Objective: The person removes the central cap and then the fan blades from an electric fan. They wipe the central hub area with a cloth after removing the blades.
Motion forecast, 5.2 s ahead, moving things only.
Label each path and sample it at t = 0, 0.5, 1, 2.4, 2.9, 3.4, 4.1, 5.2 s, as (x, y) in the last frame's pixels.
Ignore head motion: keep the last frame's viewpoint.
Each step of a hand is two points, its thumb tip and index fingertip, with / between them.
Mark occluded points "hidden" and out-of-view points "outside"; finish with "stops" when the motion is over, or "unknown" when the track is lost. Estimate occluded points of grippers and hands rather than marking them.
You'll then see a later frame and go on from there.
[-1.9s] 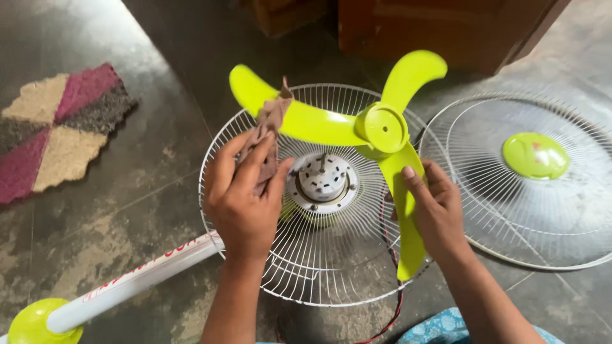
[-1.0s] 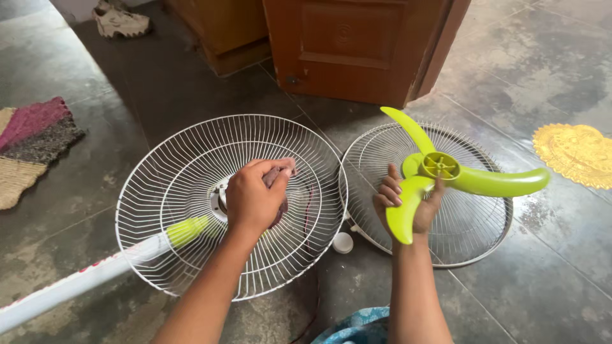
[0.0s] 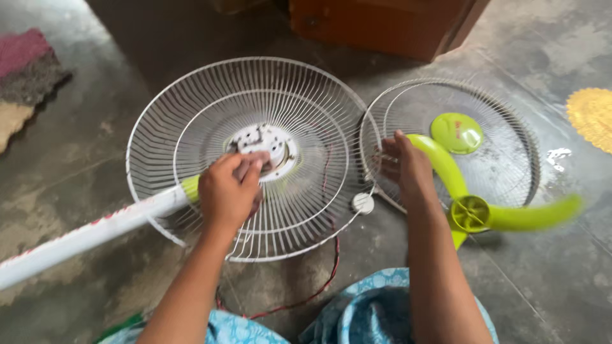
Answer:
lime green three-blade fan rotor: (470, 214) (478, 253) stops
small pinkish-brown cloth: (249, 177) (240, 161) (237, 164) (259, 153) (278, 161) (290, 159) (294, 172) (289, 166)
white pedestal fan with motor and rear grille: (262, 153) (262, 153) (265, 160) (268, 185) (278, 175) stops
left hand: (258, 167)/(259, 157) (234, 167)/(233, 155) (245, 186)/(234, 162) (248, 137)/(253, 122) (283, 177)/(276, 164) (279, 162)/(289, 152) (289, 180)/(288, 164) (283, 172)/(289, 154)
right hand: (401, 132)/(383, 140) (282, 219)/(290, 164) (354, 153)/(387, 120) (278, 220)/(288, 159) (284, 218)/(298, 156) (278, 217)/(294, 163) (282, 211)/(296, 160) (285, 214)/(297, 166)

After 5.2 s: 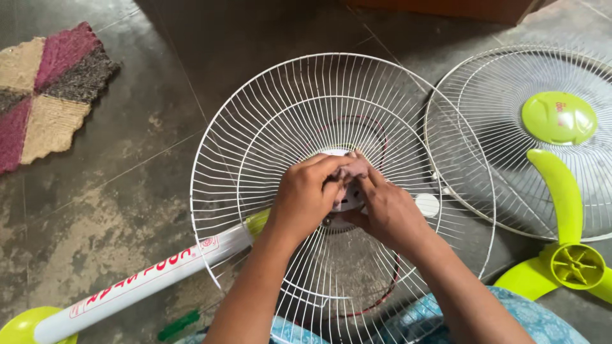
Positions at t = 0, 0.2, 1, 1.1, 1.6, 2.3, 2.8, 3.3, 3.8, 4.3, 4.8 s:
small pinkish-brown cloth: (350, 172) (346, 171) (355, 182) (349, 177) (325, 151) (336, 199) (380, 181) (358, 154) (348, 176) (346, 219) (343, 197)
white pedestal fan with motor and rear grille: (342, 192) (342, 191) (340, 190) (340, 190) (339, 187) (338, 184) (335, 189) (337, 185) (331, 186) stops
left hand: (343, 179)/(350, 158) (347, 177)/(342, 164) (356, 176)/(361, 172) (352, 179)/(354, 168) (317, 162)/(313, 142) (341, 205)/(338, 195) (322, 176)/(318, 170) (333, 207)/(313, 159) (325, 200)/(311, 158) (328, 197)/(312, 160) (329, 204)/(310, 160)
right hand: (343, 220)/(356, 166) (346, 220)/(356, 163) (341, 215)/(350, 167) (344, 219)/(354, 162) (345, 221)/(354, 151) (351, 217)/(358, 149) (380, 178)/(376, 158) (356, 157)/(361, 142) (351, 180)/(347, 169) (346, 215)/(348, 204) (348, 204)/(343, 194)

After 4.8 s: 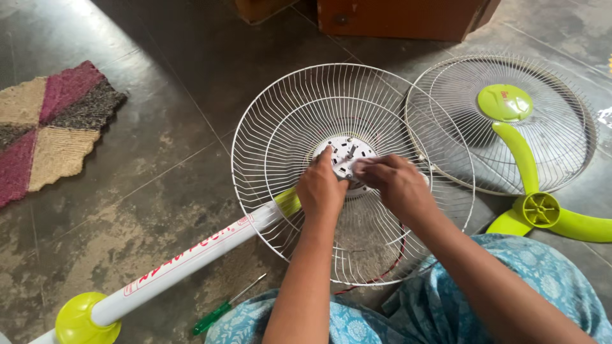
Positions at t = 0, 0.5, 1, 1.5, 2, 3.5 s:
small pinkish-brown cloth: (361, 169) (348, 146) (362, 167) (386, 191) (354, 177) (366, 190)
left hand: (345, 184)/(328, 149) (338, 181)/(328, 147) (345, 182)/(328, 147) (322, 198)/(303, 178) (321, 207)/(300, 177) (320, 211)/(295, 175)
right hand: (366, 174)/(361, 167) (355, 154)/(337, 140) (381, 189)/(359, 155) (393, 198)/(383, 188) (359, 184)/(357, 189) (370, 205)/(357, 188)

